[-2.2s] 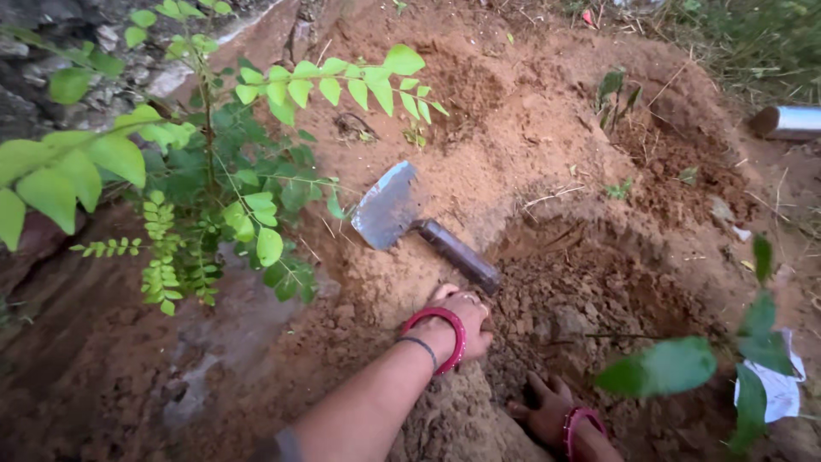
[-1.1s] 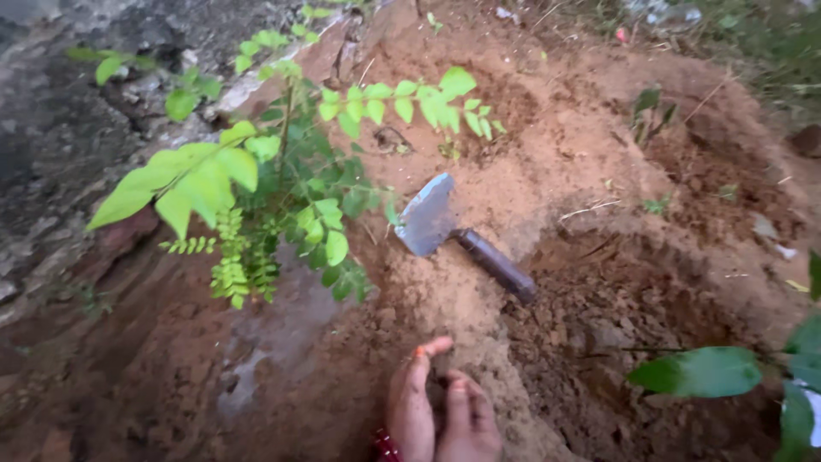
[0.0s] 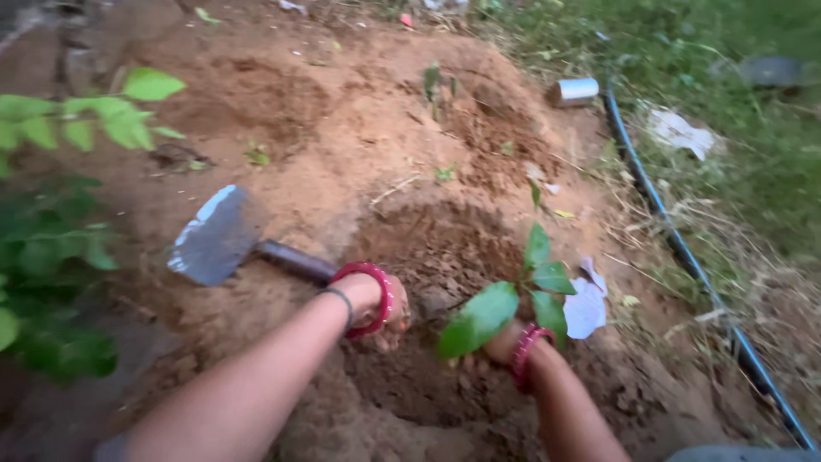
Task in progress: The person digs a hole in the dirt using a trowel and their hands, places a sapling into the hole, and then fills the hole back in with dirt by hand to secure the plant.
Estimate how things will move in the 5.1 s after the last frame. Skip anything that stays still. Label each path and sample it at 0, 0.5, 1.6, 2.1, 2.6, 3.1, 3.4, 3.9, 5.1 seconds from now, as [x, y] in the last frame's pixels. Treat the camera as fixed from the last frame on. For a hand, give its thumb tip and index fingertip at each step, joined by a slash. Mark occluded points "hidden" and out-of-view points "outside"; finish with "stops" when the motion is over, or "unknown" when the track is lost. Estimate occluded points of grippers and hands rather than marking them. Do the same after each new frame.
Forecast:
loose brown soil: [430, 353] [410, 341] [392, 352] [446, 372] [387, 353] [456, 382] [398, 347] [475, 360] [437, 338]
left hand: [386, 305]/[387, 307] [382, 306]/[385, 309] [394, 318]/[387, 300] [439, 373]/[426, 347] [373, 317]/[378, 305] [456, 404]/[449, 391] [364, 330]/[367, 303] [477, 386]/[466, 378] [411, 317]/[401, 296]
right hand: [472, 345]/[469, 333] [457, 355]/[460, 338] [364, 389]/[358, 369] [461, 361]/[466, 349] [373, 395]/[365, 375] [468, 379]/[473, 366] [370, 378]/[369, 352] [503, 301]/[503, 291] [486, 293]/[481, 266]

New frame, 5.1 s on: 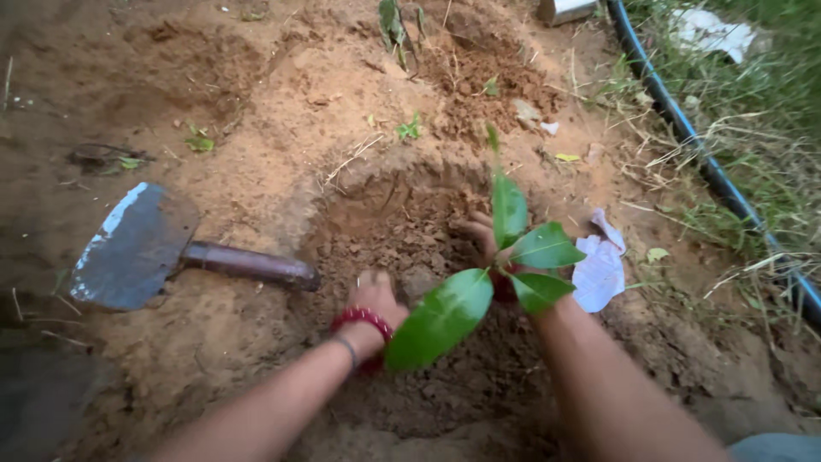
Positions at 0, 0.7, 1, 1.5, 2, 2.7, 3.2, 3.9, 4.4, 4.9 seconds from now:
loose brown soil: [430, 321] [425, 288] [423, 321] [426, 328] [422, 309] [416, 337] [428, 334] [420, 308] [403, 297] [432, 318]
left hand: [396, 302]/[384, 278] [414, 253]/[425, 238] [385, 292]/[370, 264] [398, 317]/[390, 302] [373, 308]/[373, 293] [401, 326]/[401, 320] [412, 328]/[385, 301] [377, 287]/[367, 253] [375, 270]/[365, 253] [400, 321]/[376, 289]
right hand: [481, 261]/[472, 231] [441, 287]/[433, 250] [450, 330]/[470, 308] [420, 393]/[408, 363] [455, 287]/[443, 255] [372, 387]/[389, 355] [436, 335]/[436, 311] [454, 251]/[453, 241] [402, 260]/[402, 253] [526, 303]/[500, 276]

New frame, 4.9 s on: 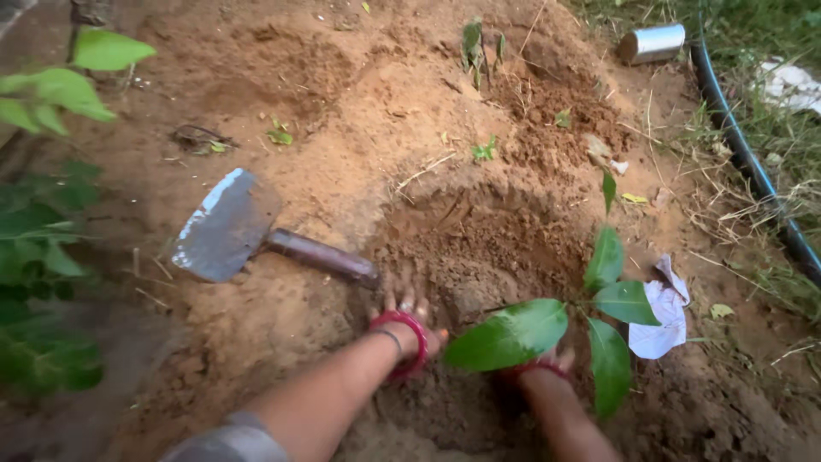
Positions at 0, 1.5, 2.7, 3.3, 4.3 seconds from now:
loose brown soil: [475, 334] [459, 364] [461, 359] [445, 343] [431, 338]
left hand: [447, 330]/[426, 295] [392, 395]/[392, 393] [405, 341]/[410, 328] [416, 294]/[408, 296] [409, 283]/[404, 293]
right hand: [570, 338]/[546, 307] [437, 409]/[427, 388] [459, 413]/[488, 384] [382, 351]/[405, 328] [372, 347]/[397, 311]

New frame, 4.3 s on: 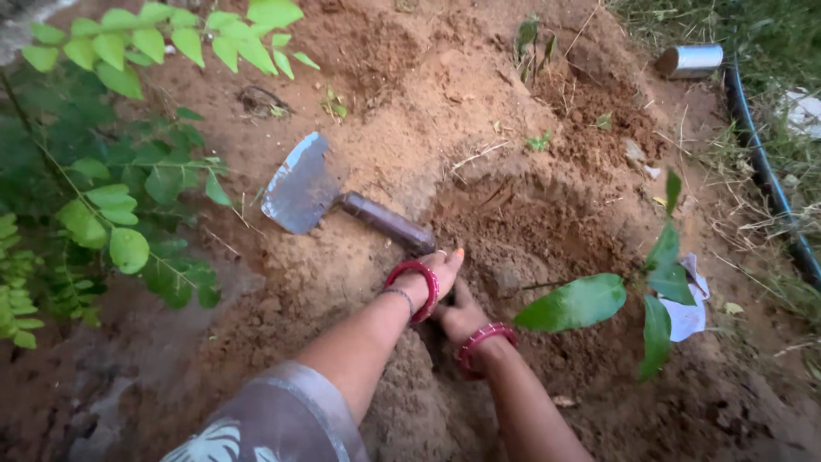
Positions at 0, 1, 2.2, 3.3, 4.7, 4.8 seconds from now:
loose brown soil: [475, 302] [472, 300] [472, 319] [462, 306] [514, 325] [507, 327]
left hand: [460, 250]/[448, 260] [454, 244]/[444, 253] [447, 310]/[453, 307] [439, 271]/[429, 255] [507, 338]/[490, 327] [492, 330]/[474, 321]
right hand: [424, 303]/[443, 275] [431, 344]/[434, 321] [441, 348]/[448, 343] [437, 330]/[448, 301] [522, 338]/[550, 321] [493, 347]/[523, 325]

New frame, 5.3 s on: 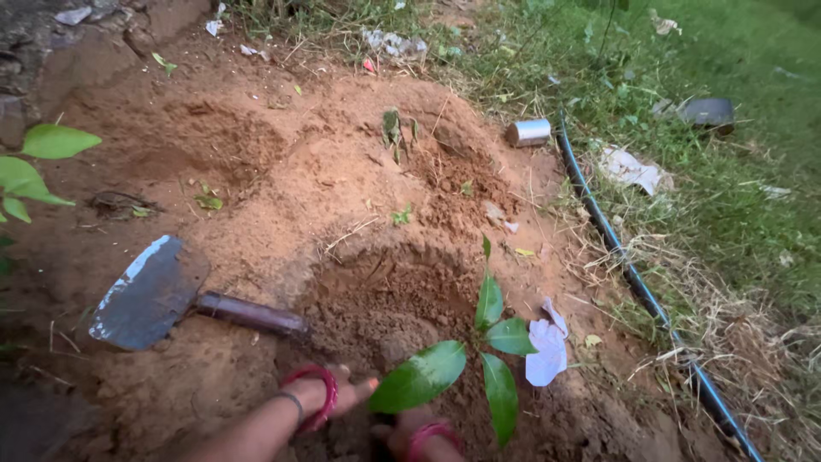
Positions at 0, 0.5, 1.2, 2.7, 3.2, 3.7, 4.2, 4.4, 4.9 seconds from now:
loose brown soil: [391, 398] [406, 368] [398, 381] [398, 402] [375, 384] [404, 375] [394, 353] [392, 353] [403, 370]
left hand: [375, 380]/[344, 373] [372, 384]/[355, 324] [369, 395]/[351, 334] [342, 413]/[343, 369] [342, 347]/[339, 332] [370, 351]/[356, 324] [378, 332]/[374, 304] [378, 335]/[377, 308] [363, 373]/[365, 354]
right hand: [375, 435]/[384, 398] [417, 380]/[423, 356] [439, 404]/[445, 377] [407, 433]/[411, 406] [320, 412]/[320, 366] [428, 371]/[422, 348] [410, 338]/[380, 308] [402, 336]/[380, 313] [370, 394]/[361, 363]

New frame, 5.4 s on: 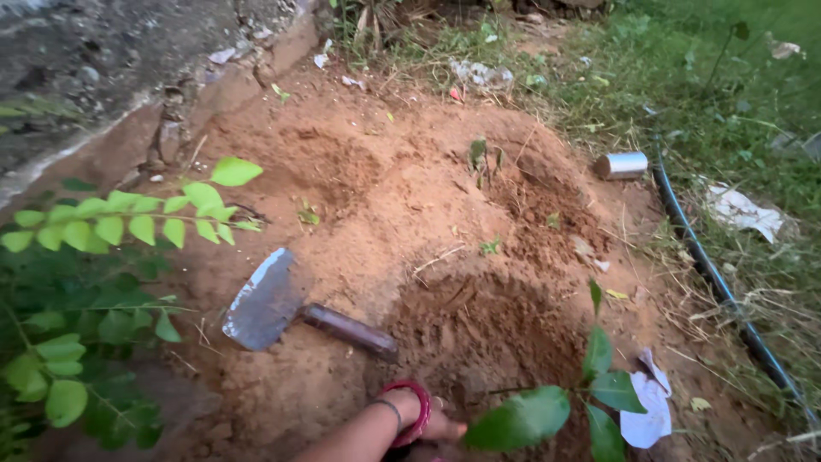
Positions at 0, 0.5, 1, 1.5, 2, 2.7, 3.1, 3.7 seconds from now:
loose brown soil: [468, 404] [492, 403] [478, 377] [482, 392] [478, 381] [485, 391] [477, 417] [470, 434]
left hand: [460, 433]/[439, 406] [467, 371]/[462, 342] [469, 362]/[483, 352] [460, 368]/[452, 355] [472, 347]/[461, 350] [476, 360]/[460, 340] [475, 398]/[446, 369] [465, 432]/[439, 400]
right hand: [413, 430]/[413, 386] [470, 445]/[469, 397] [503, 383]/[492, 338] [515, 432]/[511, 386] [494, 383]/[492, 354] [490, 384]/[496, 360] [471, 461]/[489, 428] outside

